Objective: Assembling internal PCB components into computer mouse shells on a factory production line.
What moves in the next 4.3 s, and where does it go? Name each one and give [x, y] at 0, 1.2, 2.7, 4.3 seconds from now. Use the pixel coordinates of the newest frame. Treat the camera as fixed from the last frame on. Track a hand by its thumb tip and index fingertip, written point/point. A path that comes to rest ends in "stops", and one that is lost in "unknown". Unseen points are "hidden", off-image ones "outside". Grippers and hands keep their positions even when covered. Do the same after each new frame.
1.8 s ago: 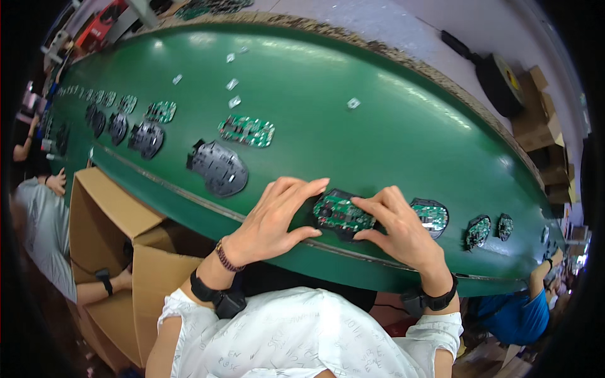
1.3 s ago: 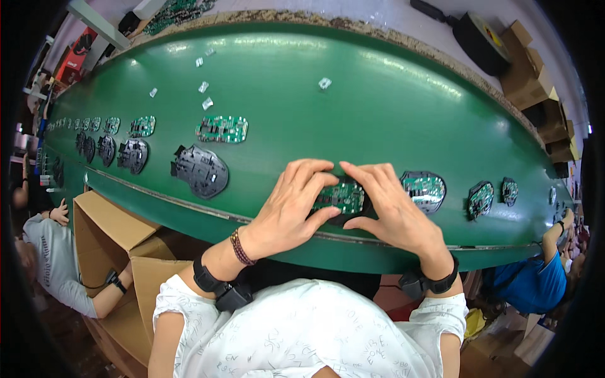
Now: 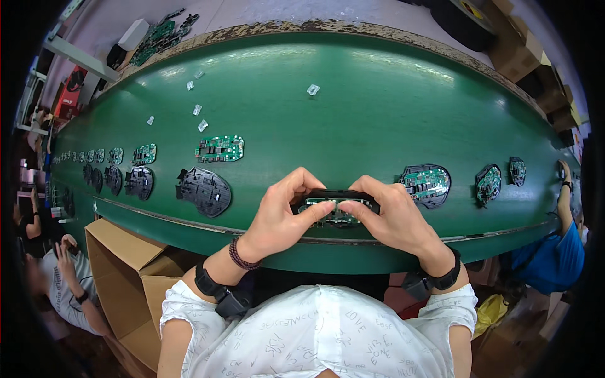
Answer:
black mouse shell: [337, 203] [421, 197] stops
green circuit board: [337, 211] [420, 195] stops
black mouse shell: [204, 191] hidden [275, 196] [313, 210]
green circuit board: [219, 148] [219, 148] [219, 148] [297, 150]
small clear plastic lens: [313, 90] [294, 99] [263, 195] [310, 210]
left hand: [330, 204]/[319, 192] [290, 91]/[293, 89] [261, 196]/[257, 189] [300, 196]/[295, 187]
right hand: [343, 203]/[350, 194] [343, 170]/[350, 157] [279, 227]/[281, 156] [311, 168]/[307, 133]

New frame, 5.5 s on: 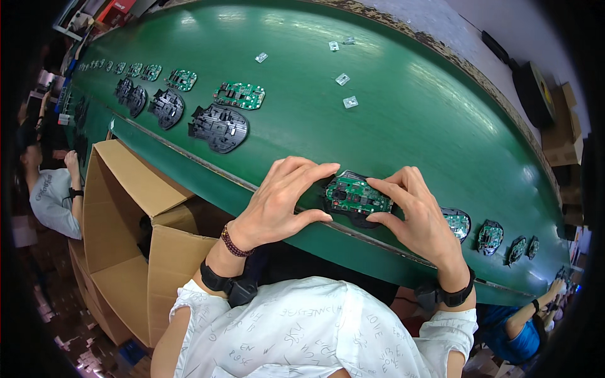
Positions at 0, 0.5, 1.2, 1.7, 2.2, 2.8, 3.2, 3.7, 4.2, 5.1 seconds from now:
black mouse shell: [350, 200] [352, 201] [367, 202] [368, 198] [369, 203] [372, 204] [379, 199] [384, 187] [378, 181] [381, 188]
green circuit board: [358, 195] [358, 197] [365, 201] [367, 199] [369, 200] [368, 211] [375, 205] [382, 185] [377, 178] [380, 185]
small clear plastic lens: [350, 102] [350, 102] [350, 102] [350, 102] [350, 102] [350, 102] [350, 102] [350, 102] [350, 102] [320, 81]
left hand: [326, 221]/[333, 167] [326, 220]/[338, 167] [355, 214]/[364, 186] [354, 214]/[363, 191] [354, 210]/[365, 185] [362, 200]/[356, 183] [365, 198]/[360, 187] [371, 167]/[365, 161] [364, 159]/[363, 152] [320, 82]/[325, 86]
right hand: [374, 219]/[372, 181] [372, 219]/[371, 181] [366, 234]/[376, 170] [365, 228]/[375, 169] [364, 224]/[375, 167] [369, 203]/[376, 191] [377, 201]/[382, 193] [404, 162]/[389, 165] [398, 161]/[387, 162] [369, 171]/[368, 154]

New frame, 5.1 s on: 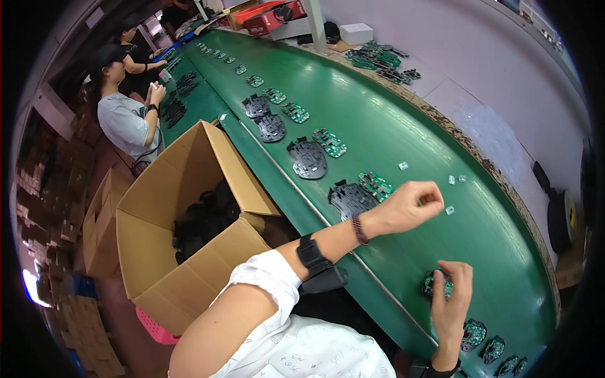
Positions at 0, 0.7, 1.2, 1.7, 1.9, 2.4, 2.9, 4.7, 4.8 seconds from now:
black mouse shell: [352, 200] [367, 215] [398, 248] [399, 249] [396, 246] [392, 244] stops
green circuit board: [376, 186] [376, 186] [376, 186] [376, 186] [376, 186] [376, 186] [376, 186] [412, 227] [408, 233]
small clear plastic lens: [439, 202] [351, 194] [396, 248] stops
left hand: [438, 203]/[438, 207] [349, 195]/[346, 181] [387, 252]/[392, 246] [387, 250]/[393, 242] [384, 239]/[386, 232] [382, 241]/[385, 234] [382, 242]/[384, 234] [364, 256]/[390, 215] [364, 256]/[390, 214]
right hand: [439, 276]/[444, 263] [357, 237]/[389, 203] [385, 272]/[421, 230] [397, 263]/[423, 231] [408, 247]/[416, 239] [401, 244]/[404, 241] [404, 243]/[405, 242] [415, 260]/[429, 229] [412, 265]/[427, 234]

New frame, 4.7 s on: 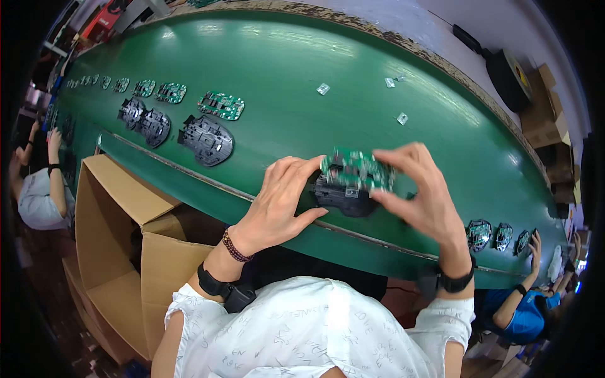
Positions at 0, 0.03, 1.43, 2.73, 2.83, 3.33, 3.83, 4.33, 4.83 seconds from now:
green circuit board: [357, 171] [356, 180] [349, 189] [352, 190] [353, 190] [350, 202] [346, 204] [347, 191] [346, 187]
left hand: [317, 211]/[321, 156] [316, 211]/[322, 155] [340, 205]/[349, 174] [344, 201]/[350, 177] [345, 201]/[350, 177] [343, 192]/[338, 181] [338, 203]/[336, 192] [338, 175]/[334, 169] [334, 171]/[331, 161]
right hand: [377, 194]/[378, 153] [377, 200]/[378, 159] [359, 216]/[362, 168] [353, 216]/[361, 158] [354, 215]/[361, 159] [350, 205]/[361, 183] [350, 205]/[358, 197] [379, 175]/[366, 172] [372, 180]/[364, 169]

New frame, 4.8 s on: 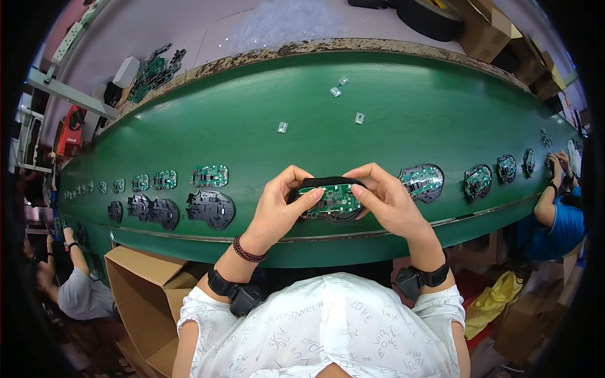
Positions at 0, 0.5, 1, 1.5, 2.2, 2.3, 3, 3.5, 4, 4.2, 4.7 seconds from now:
black mouse shell: [211, 208] [211, 208] [211, 208] [217, 208] [227, 207] [230, 210] [260, 206] stops
green circuit board: [209, 176] [209, 176] [209, 176] [209, 176] [209, 176] [209, 176] [209, 176] [219, 173] [270, 151] stops
small clear plastic lens: [283, 127] [283, 127] [283, 127] [288, 107] [164, 157] [174, 187] [223, 200] [249, 206] stops
small clear plastic lens: [359, 118] [231, 116] [159, 123] [112, 152] stops
small clear plastic lens: [336, 92] [230, 106] [163, 125] [136, 143] stops
small clear plastic lens: [343, 81] [344, 81] [162, 113] [134, 127] stops
left hand: [319, 191]/[314, 183] [366, 107]/[363, 92] [203, 102]/[198, 96] [293, 124]/[293, 116] [203, 138]/[199, 133] [209, 169]/[205, 165] [267, 209]/[264, 203] [266, 210]/[260, 202] [269, 209]/[265, 204] unknown
right hand: [353, 184]/[343, 178] [364, 187]/[365, 174] [364, 186]/[362, 171] [350, 202]/[346, 185] [241, 223]/[229, 172] [247, 223]/[233, 171] [283, 219]/[259, 167] [237, 175]/[230, 147] [297, 160]/[290, 134] stops

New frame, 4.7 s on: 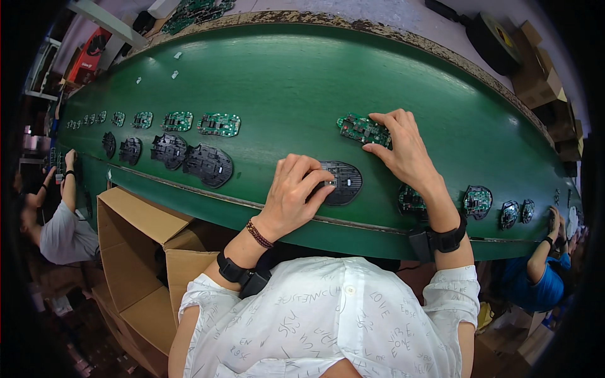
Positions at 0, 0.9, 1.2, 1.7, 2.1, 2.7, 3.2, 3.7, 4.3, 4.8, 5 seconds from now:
black mouse shell: [333, 182] [333, 182] [323, 185] [313, 183] [317, 182] [330, 182] [333, 181] [331, 180] [327, 189] [322, 185] [316, 172]
green circuit board: [365, 130] [370, 143] [329, 182] [317, 181] [321, 180] [330, 178] [332, 178] [331, 177] [328, 190] [319, 180] [315, 175]
left hand: [326, 187]/[327, 178] [324, 188]/[325, 171] [309, 205]/[306, 158] [308, 205]/[307, 157] [309, 206]/[309, 158] [328, 197]/[333, 166] [328, 196]/[331, 167] [330, 197]/[333, 169] [322, 186]/[319, 170] [315, 173]/[315, 162] [308, 178]/[309, 164]
right hand: [368, 147]/[373, 115] [373, 161]/[380, 130] [350, 199]/[345, 163] [340, 199]/[334, 165] [340, 199]/[333, 166] [346, 208]/[339, 153] [343, 195]/[338, 150] [342, 199]/[343, 150] [332, 206]/[342, 152] [347, 160]/[335, 163] [340, 181]/[337, 167]

